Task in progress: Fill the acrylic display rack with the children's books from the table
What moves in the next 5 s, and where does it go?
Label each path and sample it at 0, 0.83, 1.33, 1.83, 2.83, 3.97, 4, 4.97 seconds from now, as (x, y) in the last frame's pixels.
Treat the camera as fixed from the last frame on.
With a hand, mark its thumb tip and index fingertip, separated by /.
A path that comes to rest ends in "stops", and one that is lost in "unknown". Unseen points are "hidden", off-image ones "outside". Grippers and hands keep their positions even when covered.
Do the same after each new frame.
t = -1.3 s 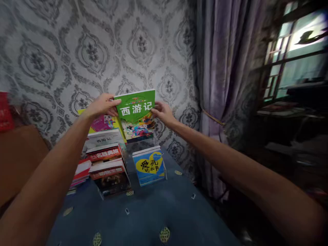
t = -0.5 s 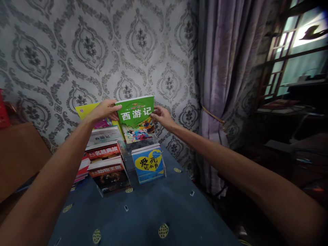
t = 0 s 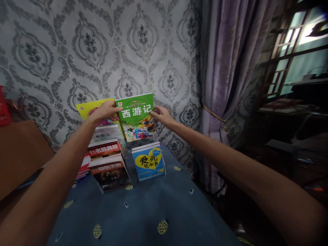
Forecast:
green Journey to the West book: (137, 118) (134, 112) (127, 108) (121, 98) (125, 102) (132, 112) (132, 112) (135, 119)
left hand: (125, 110)/(122, 111) (120, 103)/(120, 99) (113, 99)/(111, 97) (104, 93)/(102, 91) (113, 98)/(109, 94) unknown
right hand: (148, 113)/(149, 111) (146, 137)/(145, 134) (145, 137)/(140, 135) (148, 119)/(153, 115) (148, 124)/(149, 120) (156, 132)/(152, 132) (155, 133)/(152, 131) (151, 137)/(151, 134)

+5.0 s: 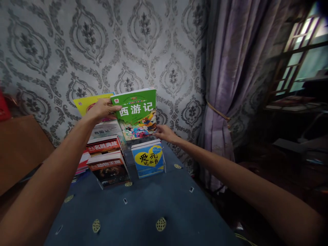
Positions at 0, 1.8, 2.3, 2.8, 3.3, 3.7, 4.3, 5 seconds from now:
green Journey to the West book: (136, 115) (139, 128) (139, 130) (139, 129) (138, 129) (138, 130) (139, 127) (130, 113)
right hand: (152, 134)/(152, 132) (152, 117)/(154, 117) (130, 122)/(127, 110) (129, 121)/(127, 113) (131, 121)/(126, 113) (135, 119)/(133, 110) (145, 119)/(148, 118) (137, 102)/(138, 102)

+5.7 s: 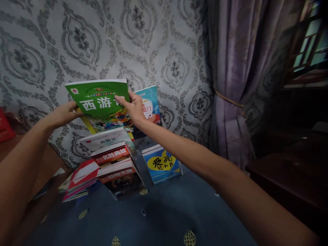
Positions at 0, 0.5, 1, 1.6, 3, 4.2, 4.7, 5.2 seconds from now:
green Journey to the West book: (104, 107) (99, 109) (91, 114) (89, 110) (54, 97) (96, 116) (101, 119) (105, 122)
left hand: (93, 110)/(90, 109) (92, 111)/(90, 105) (90, 119)/(85, 112) (85, 114)/(78, 107) (43, 98)/(40, 96) (88, 117)/(85, 116) unknown
right hand: (113, 94)/(114, 94) (111, 97)/(112, 97) (102, 101)/(104, 103) (136, 134)/(130, 133) (103, 98)/(108, 93) (110, 105)/(111, 104) unknown

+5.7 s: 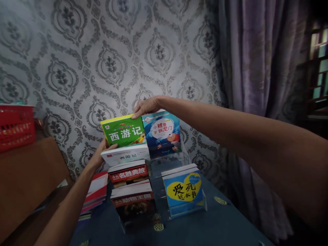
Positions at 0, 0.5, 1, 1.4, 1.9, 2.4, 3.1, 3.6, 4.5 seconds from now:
left hand: (119, 143)/(116, 135) (119, 146)/(117, 134) (119, 147)/(116, 137) (118, 147)/(117, 136) (116, 145)/(112, 135) (111, 144)/(109, 141) (110, 146)/(107, 141) (112, 150)/(115, 146) (102, 157)/(106, 153)
right hand: (129, 120)/(134, 121) (129, 121)/(135, 121) (132, 122)/(136, 123) (135, 122)/(138, 122) (137, 125)/(142, 121) (136, 124)/(141, 121) (137, 124)/(139, 121) (132, 122)/(141, 121) (126, 124)/(137, 122)

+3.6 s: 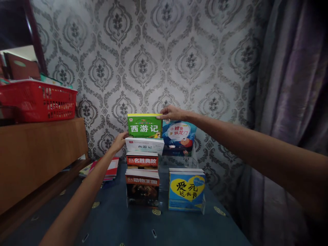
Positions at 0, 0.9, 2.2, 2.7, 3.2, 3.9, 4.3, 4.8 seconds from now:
red hidden-picture puzzle book: (110, 166) (110, 166) (103, 170) (100, 179) (101, 198) (103, 240) (102, 244) outside
left hand: (133, 138)/(135, 136) (123, 143)/(126, 140) (105, 180)/(106, 173) (97, 191)/(103, 185) unknown
right hand: (156, 120)/(163, 121) (151, 120)/(159, 120) outside outside (122, 244)/(118, 239) (126, 240)/outside (126, 239)/outside (146, 242)/(149, 244)

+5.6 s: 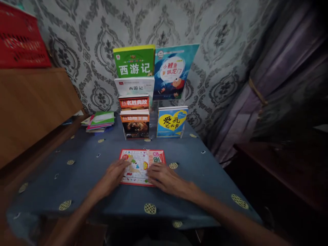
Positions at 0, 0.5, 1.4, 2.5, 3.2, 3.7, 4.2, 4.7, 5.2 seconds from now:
red hidden-picture puzzle book: (141, 167) (142, 167) (151, 175) (150, 175) (152, 170) (150, 173) (148, 167) (141, 161) (139, 156)
left hand: (123, 170)/(130, 165) (129, 158)/(129, 150) (135, 180)/(132, 180) (135, 158)/(141, 149) (145, 179)/(148, 170) (146, 155)/(146, 148) (140, 147)/(140, 147) (126, 139)/(131, 142) (122, 132)/(130, 136)
right hand: (147, 180)/(142, 179) (148, 165)/(150, 152) (165, 159)/(157, 154) (154, 176)/(158, 161) (159, 184)/(153, 173) (157, 190)/(153, 175) (158, 180)/(150, 172) (154, 166)/(158, 148) (152, 148)/(151, 153)

